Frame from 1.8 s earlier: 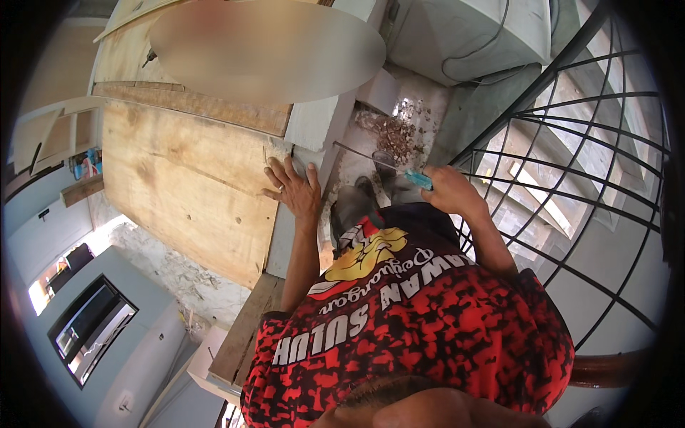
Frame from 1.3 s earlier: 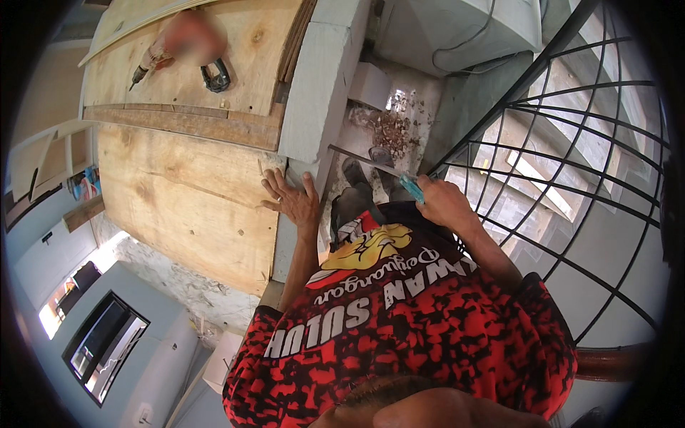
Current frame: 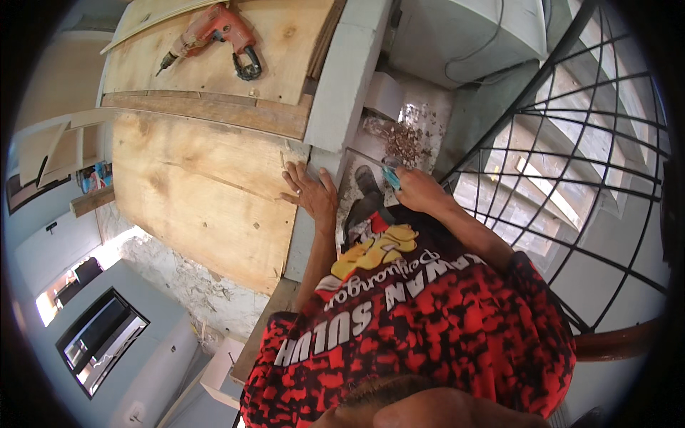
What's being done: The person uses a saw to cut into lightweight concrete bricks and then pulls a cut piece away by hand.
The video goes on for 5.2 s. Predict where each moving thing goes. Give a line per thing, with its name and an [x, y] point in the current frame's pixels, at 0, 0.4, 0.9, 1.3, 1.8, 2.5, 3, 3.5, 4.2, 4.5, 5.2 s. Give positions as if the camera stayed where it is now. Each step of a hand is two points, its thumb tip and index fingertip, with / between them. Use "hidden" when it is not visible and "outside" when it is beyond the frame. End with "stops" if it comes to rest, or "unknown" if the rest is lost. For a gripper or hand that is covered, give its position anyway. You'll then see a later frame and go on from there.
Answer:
hand saw with teal handle: [383, 169] [370, 165] [379, 167] [379, 167] [389, 165] [373, 164] [384, 161] [374, 156] [383, 163] [369, 159] [362, 149]
right hand: [402, 190]/[405, 178] [390, 180]/[385, 168] [398, 187]/[392, 174] [395, 181]/[390, 167] [403, 176]/[399, 163] [388, 177]/[383, 165] [397, 177]/[393, 163] [391, 173]/[386, 159] [396, 175]/[394, 168] [384, 169]/[382, 160] [375, 160]/[373, 150]

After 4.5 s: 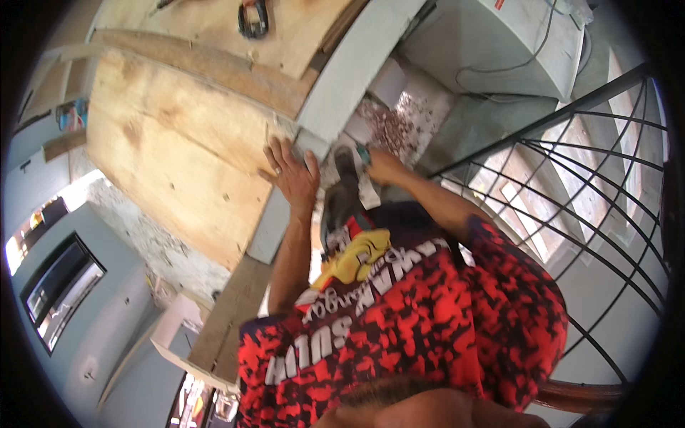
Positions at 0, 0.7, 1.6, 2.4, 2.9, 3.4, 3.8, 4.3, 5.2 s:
hand saw with teal handle: [362, 151] [357, 139] [372, 154] [361, 149] [373, 155] [367, 152] [369, 155] [356, 134] [361, 137]
right hand: [375, 166]/[375, 156] [368, 153]/[368, 142] [382, 165]/[383, 148] [378, 165]/[375, 147] [391, 174]/[387, 157] [382, 167]/[377, 151] [384, 167]/[381, 153] [364, 147]/[365, 132] [367, 149]/[366, 131]

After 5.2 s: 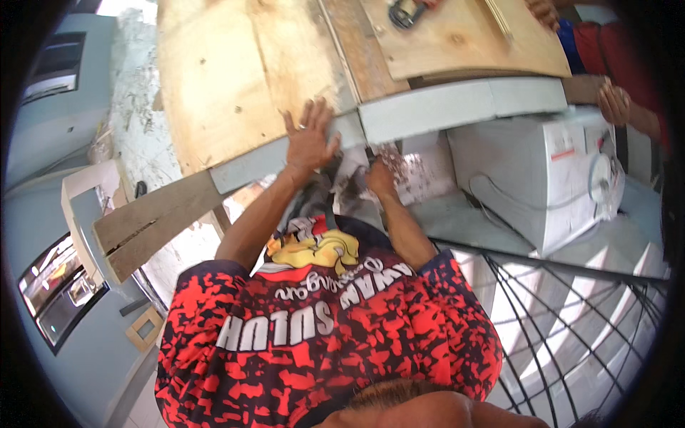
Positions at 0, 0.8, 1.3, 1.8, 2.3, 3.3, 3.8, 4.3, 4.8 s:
hand saw with teal handle: [370, 154] [367, 156] [363, 154] [362, 170] [368, 181] [360, 152] [360, 155] [364, 166] [367, 181]
left hand: [336, 132]/[328, 105] [332, 141]/[325, 113] [328, 136]/[321, 110] [327, 136]/[319, 110] [327, 139]/[319, 112] [325, 140]/[316, 111] [325, 140]/[317, 112] [325, 137]/[317, 109] [322, 141]/[314, 114]
right hand: [368, 167]/[378, 153] [363, 164]/[368, 158] [360, 174]/[367, 164] [363, 182]/[367, 172] [365, 190]/[370, 174] [358, 167]/[361, 155] [357, 174]/[361, 164] [359, 183]/[363, 177] [364, 193]/[372, 174]

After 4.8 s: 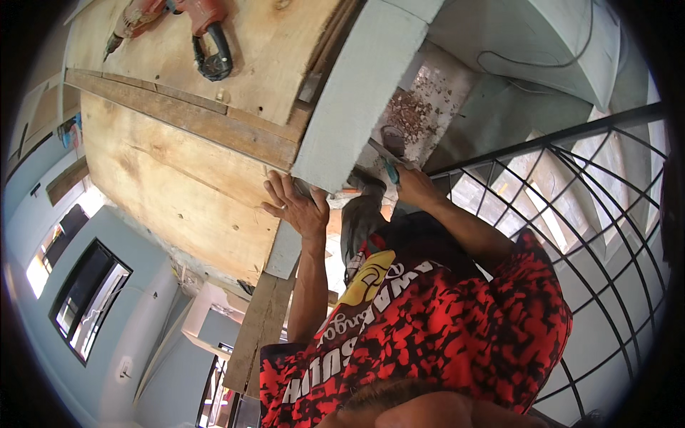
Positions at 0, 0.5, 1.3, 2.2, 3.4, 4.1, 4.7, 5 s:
hand saw with teal handle: [387, 163] [379, 152] [382, 157] [365, 141] [362, 135] [366, 146] [372, 136] [378, 133]
left hand: [313, 186]/[285, 175] [315, 186]/[286, 175] [315, 184]/[287, 171] [312, 186]/[285, 170] [314, 187]/[275, 177] [311, 178]/[282, 167] [321, 164]/[292, 152] [311, 161]/[281, 150]
right hand: [394, 175]/[387, 152] [386, 169]/[382, 155] [387, 165]/[387, 155] [373, 159]/[373, 150] [371, 160]/[372, 150] [367, 146]/[366, 133] [372, 142]/[381, 131] [377, 143]/[384, 132]

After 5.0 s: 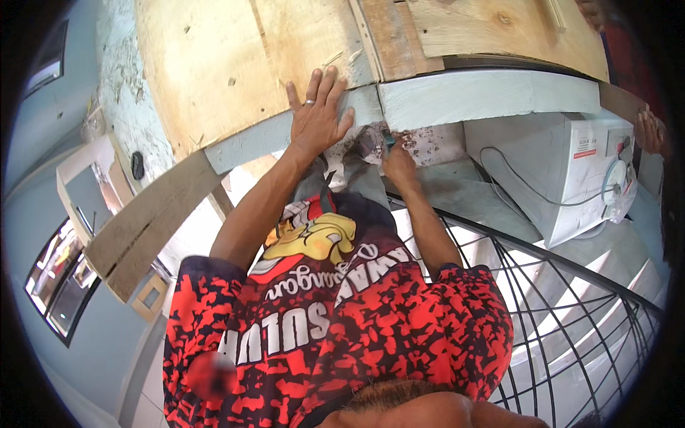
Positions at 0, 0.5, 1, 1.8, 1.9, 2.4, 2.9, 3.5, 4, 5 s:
hand saw with teal handle: [389, 139] [369, 123] [360, 113] [362, 154] [357, 132] [352, 126] [358, 140] [360, 145] [355, 131] [361, 159]
left hand: [351, 108]/[344, 76] [342, 102]/[334, 72] [343, 101]/[334, 62] [414, 161]/[435, 100] [416, 166]/[439, 104] [417, 168]/[450, 113] [415, 162]/[444, 104] [413, 167]/[443, 96] [412, 170]/[441, 98] [405, 169]/[435, 92]
right hand: [382, 145]/[392, 142] [370, 122]/[377, 115] [357, 122]/[368, 117] [351, 174]/[355, 166] [343, 152]/[345, 146] [341, 141]/[346, 131] [345, 160]/[349, 153] [347, 159]/[353, 150] [340, 148]/[347, 138] [351, 177]/[355, 172]

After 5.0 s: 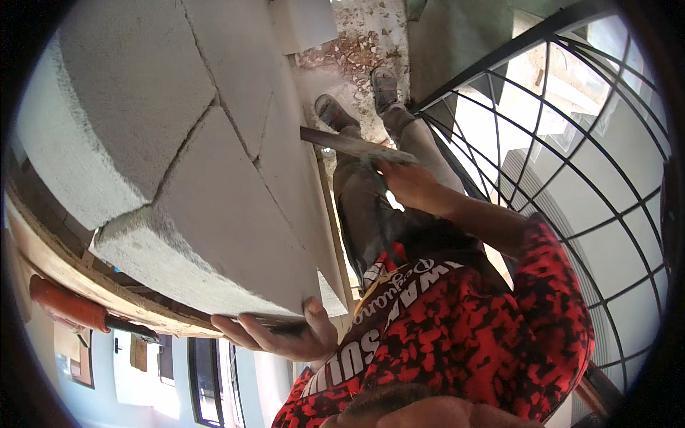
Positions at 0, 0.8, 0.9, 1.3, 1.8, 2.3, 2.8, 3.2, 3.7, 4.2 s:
hand saw with teal handle: [355, 148] [356, 148] [349, 143] [349, 143] [326, 130] [325, 132] [350, 141] [348, 141] [360, 143] [331, 130]
left hand: [314, 309]/[233, 317] [303, 313]/[232, 317] [304, 313]/[230, 318] [301, 313]/[226, 318] [303, 314]/[226, 322] [304, 312]/[229, 318] [307, 311]/[231, 319] [305, 314]/[228, 318] stops
right hand: [371, 170]/[369, 158] [376, 175]/[365, 155] [367, 163]/[354, 143] [367, 163]/[359, 149] [347, 157]/[341, 147] [348, 158]/[341, 144] [375, 168]/[367, 156] [368, 162]/[364, 151] [379, 169]/[376, 153] [352, 154]/[348, 145]

